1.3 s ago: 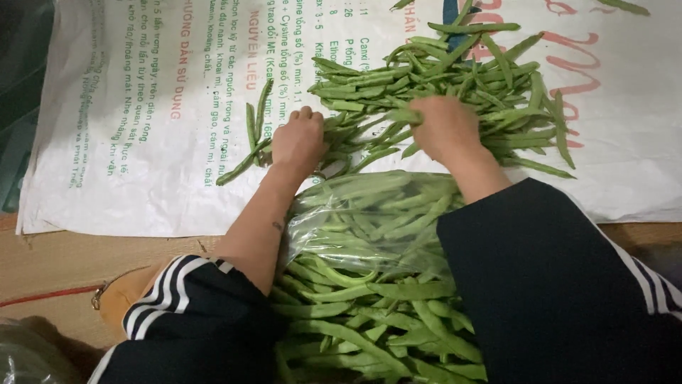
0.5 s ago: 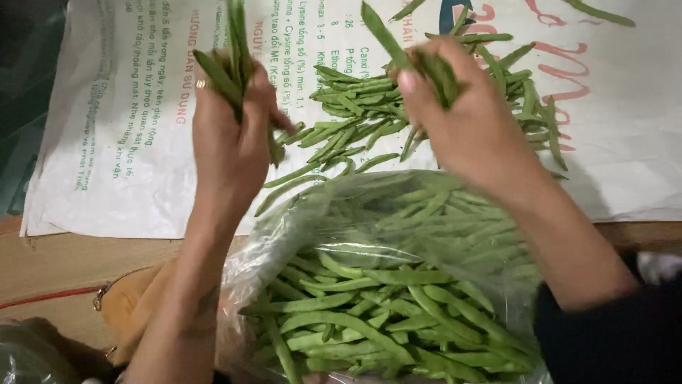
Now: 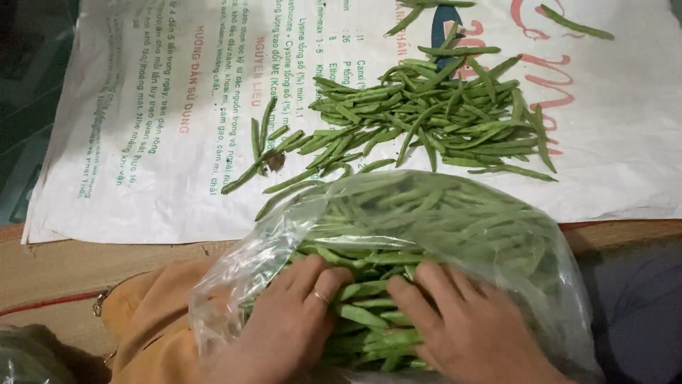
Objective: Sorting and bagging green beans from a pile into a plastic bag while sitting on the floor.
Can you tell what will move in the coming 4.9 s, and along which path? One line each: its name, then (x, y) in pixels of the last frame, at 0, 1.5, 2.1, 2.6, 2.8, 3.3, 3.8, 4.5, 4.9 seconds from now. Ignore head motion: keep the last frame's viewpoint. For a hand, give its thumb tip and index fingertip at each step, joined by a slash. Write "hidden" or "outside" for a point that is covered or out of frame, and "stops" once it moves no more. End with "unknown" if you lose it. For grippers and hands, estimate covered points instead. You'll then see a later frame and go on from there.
clear plastic bag of green beans: (392, 279) (395, 268) (374, 261) (409, 271) (400, 272) (406, 274) (420, 270) (418, 267) (400, 261)
handful of green beans: hidden hidden hidden hidden hidden hidden hidden (263, 128) (253, 100)
left hand: (330, 312)/(349, 275) (234, 191)/(246, 196) (95, 257)/(104, 184) (273, 347)/(275, 306) unknown
right hand: (420, 343)/(397, 277) (366, 353)/(348, 279) (392, 217)/(387, 172) (483, 320)/(431, 216) (434, 334)/(407, 286) (286, 234)/(297, 210) (293, 238)/(301, 203) (328, 196)/(329, 190) (381, 120)/(366, 119)

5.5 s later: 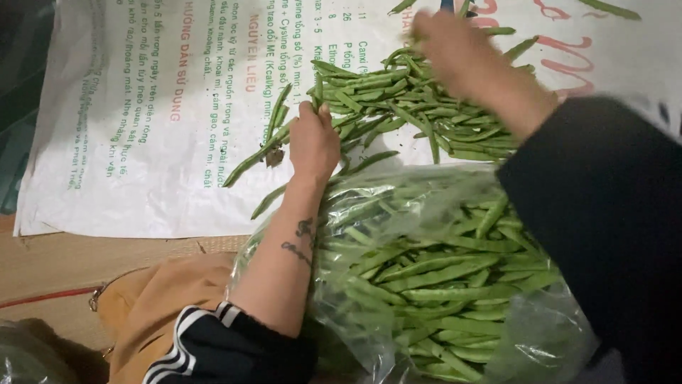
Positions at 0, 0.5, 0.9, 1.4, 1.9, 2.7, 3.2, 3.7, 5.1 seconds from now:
handful of green beans: (317, 107) (328, 109) (327, 106) (327, 108) (372, 150) (331, 132) (319, 120) (350, 148) (299, 93)
handful of green beans: hidden (457, 29) (462, 26) (472, 19) (549, 90) (468, 33) (417, 62) (467, 55) (509, 53)
left hand: (324, 108)/(319, 117) (336, 112)/(332, 120) (333, 112)/(332, 117) (331, 115)/(328, 117) (384, 165)/(378, 162) (338, 136)/(333, 139) (327, 124)/(325, 131) (363, 172)/(360, 152) (320, 71)/(334, 80)
right hand: (423, 41)/(420, 39) (454, 40)/(447, 30) (478, 41)/(473, 24) (467, 17)/(476, 21) (538, 93)/(560, 110) (442, 6)/(450, 27) (396, 73)/(421, 78) (457, 70)/(468, 69) (464, 18)/(457, 62)

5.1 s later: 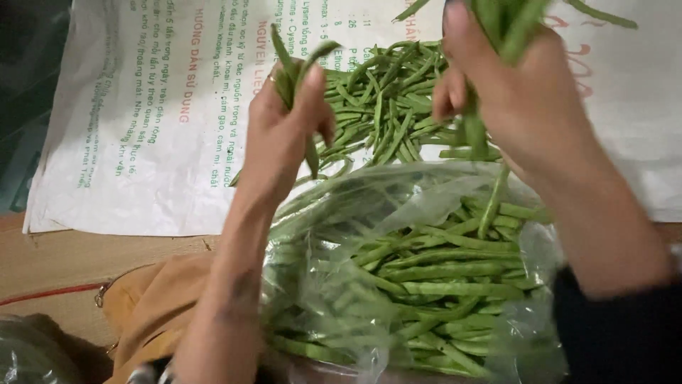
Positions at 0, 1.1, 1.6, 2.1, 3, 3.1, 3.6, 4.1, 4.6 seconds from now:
clear plastic bag of green beans: (410, 272) (418, 265) (412, 265) (411, 268) (406, 249) stops
handful of green beans: (297, 94) (378, 188) hidden hidden hidden hidden hidden hidden hidden
handful of green beans: (496, 53) (414, 188) hidden hidden hidden hidden hidden hidden hidden
handful of green beans: hidden hidden hidden hidden hidden hidden hidden (455, 59) (427, 50)
left hand: (317, 72)/(331, 81) (366, 209)/(375, 190) (358, 249)/(331, 192) (330, 288)/(337, 212) (343, 57)/(331, 53) (386, 76)/(381, 90) (393, 156)/(386, 167) (394, 152)/(391, 163) (396, 152)/(393, 161)
right hand: (452, 20)/(447, 62) (411, 224)/(428, 201) (522, 231)/(482, 197) (599, 250)/(581, 232) (485, 58)/(481, 58) (454, 100)/(447, 100) (454, 66)/(460, 45) (450, 66)/(460, 59) (418, 56)/(418, 36)

